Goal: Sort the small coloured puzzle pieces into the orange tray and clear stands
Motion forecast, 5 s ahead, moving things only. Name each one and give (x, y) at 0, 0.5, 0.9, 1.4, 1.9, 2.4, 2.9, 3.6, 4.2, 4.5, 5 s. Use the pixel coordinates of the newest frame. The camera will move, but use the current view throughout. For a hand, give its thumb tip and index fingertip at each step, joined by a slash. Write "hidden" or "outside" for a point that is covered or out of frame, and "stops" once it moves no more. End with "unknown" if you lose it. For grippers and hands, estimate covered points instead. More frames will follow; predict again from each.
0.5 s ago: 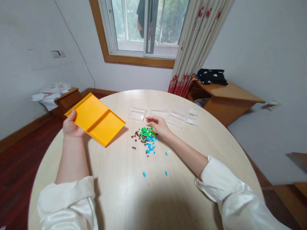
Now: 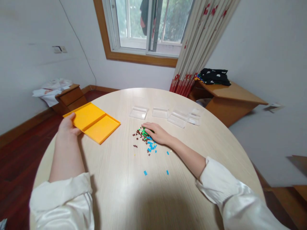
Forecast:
orange plastic tray: (94, 123) (96, 125) (97, 126) (97, 126) (97, 126) (96, 125) (100, 126) stops
clear plastic stand: (139, 113) (139, 113) (139, 113) (138, 114) (132, 117) (131, 118) (133, 118) stops
clear plastic stand: (160, 112) (160, 112) (160, 112) (160, 112) (161, 112) (152, 116) stops
left hand: (77, 111)/(82, 108) (93, 111)/(84, 108) (96, 110)/(96, 105) (134, 122)/(135, 118) (129, 123)/(129, 122) (125, 124)/(124, 124) (126, 126)/(128, 125) (128, 124)/(129, 128) (128, 125)/(128, 128) (129, 124)/(128, 127) (129, 124)/(128, 125)
right hand: (144, 130)/(139, 127) (141, 141)/(137, 132) (142, 141)/(138, 132) (141, 141)/(137, 133) (155, 122)/(153, 115) (150, 125)/(146, 123) (150, 124)/(146, 123) (149, 125)/(146, 124) (165, 128)/(163, 120) (164, 129)/(161, 122) (188, 123)/(189, 113)

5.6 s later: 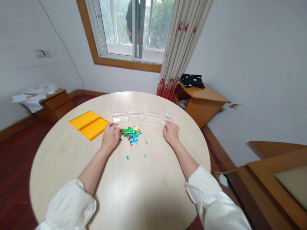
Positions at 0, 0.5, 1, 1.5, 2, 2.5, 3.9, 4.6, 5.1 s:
pile of small coloured puzzle pieces: (131, 134) (133, 134) (134, 136) (135, 136) (135, 135) (132, 139) hidden hidden (132, 140)
left hand: (118, 128)/(119, 124) (130, 131)/(130, 126) (139, 138)/(137, 133) (136, 127)/(137, 133) (126, 124)/(126, 132) (123, 129)/(125, 134) (135, 130)/(133, 129) (135, 131)/(133, 131) unknown
right hand: (165, 127)/(164, 122) (129, 160)/(130, 138) (134, 138)/(132, 130) (134, 132)/(132, 132) (132, 132)/(134, 136) (137, 132)/(134, 126) (127, 135)/(127, 131) (129, 134)/(127, 132) (125, 160)/(126, 140)

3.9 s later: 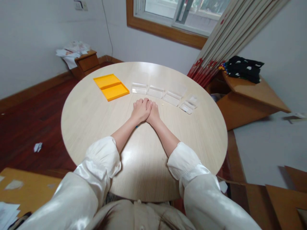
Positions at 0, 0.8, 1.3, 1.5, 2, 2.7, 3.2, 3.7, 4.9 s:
pile of small coloured puzzle pieces: hidden hidden (145, 110) (146, 110) (146, 105) (146, 108) (146, 110) (149, 124) (150, 117)
right hand: (142, 106)/(142, 103) (143, 105)/(142, 104) (133, 127)/(139, 109) (134, 126)/(141, 109) (145, 109)/(154, 98) (143, 110)/(144, 101) (152, 103)/(152, 97) (151, 103)/(146, 100) (162, 99)/(157, 100)

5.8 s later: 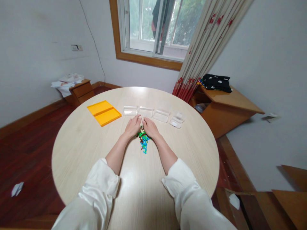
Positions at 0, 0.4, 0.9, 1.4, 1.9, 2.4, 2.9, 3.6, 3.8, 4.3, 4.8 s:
left hand: (140, 118)/(142, 117) (142, 118)/(143, 116) (142, 125)/(143, 123) (144, 136)/(142, 130) (146, 134)/(144, 128) (145, 128)/(145, 124) (141, 122)/(142, 121) (136, 119)/(140, 118) (134, 118)/(139, 118) (138, 119)/(139, 116) (139, 118)/(145, 122)
right hand: (143, 121)/(140, 119) (142, 121)/(137, 121) (143, 126)/(138, 129) (140, 138)/(137, 131) (135, 140)/(135, 129) (136, 130)/(132, 125) (141, 126)/(137, 121) (142, 122)/(140, 118) (145, 121)/(143, 117) (148, 121)/(145, 118) (149, 120)/(145, 119)

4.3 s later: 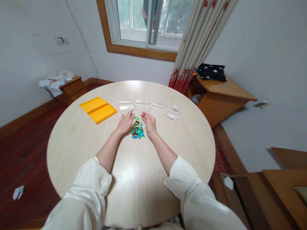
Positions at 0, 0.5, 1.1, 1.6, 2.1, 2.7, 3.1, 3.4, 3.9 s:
left hand: (134, 114)/(135, 111) (135, 113)/(141, 117) (129, 110)/(136, 113) (122, 111)/(120, 118) (118, 121)/(114, 126) (114, 139)/(109, 145) (120, 149)/(116, 135) stops
right hand: (145, 115)/(142, 113) (145, 114)/(142, 113) (142, 114)/(138, 115) (150, 113)/(145, 114) (153, 117)/(151, 117) (156, 136)/(154, 133) (153, 142)/(157, 129) (153, 143)/(157, 131) unknown

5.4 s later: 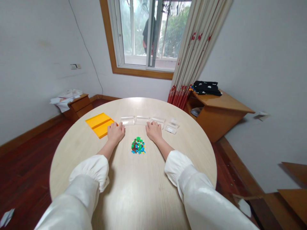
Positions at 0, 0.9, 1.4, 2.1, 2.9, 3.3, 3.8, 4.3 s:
orange plastic tray: (101, 125) (104, 128) (100, 134) stops
clear plastic stand: (128, 121) (125, 127) (122, 129) (123, 132) stops
clear plastic stand: (142, 120) (142, 125) (142, 128) stops
clear plastic stand: (158, 122) (158, 127) (157, 129) stops
left hand: (124, 126)/(122, 123) (123, 136)/(120, 131) (122, 139)/(119, 134) (120, 138)/(117, 131) (116, 139)/(117, 135) (116, 139)/(117, 137) stops
right hand: (147, 126)/(148, 123) (146, 133)/(146, 131) (146, 136)/(146, 132) (151, 132)/(151, 126) (171, 137)/(171, 135) (167, 137)/(167, 130) (164, 137)/(165, 128) (164, 137)/(163, 129)

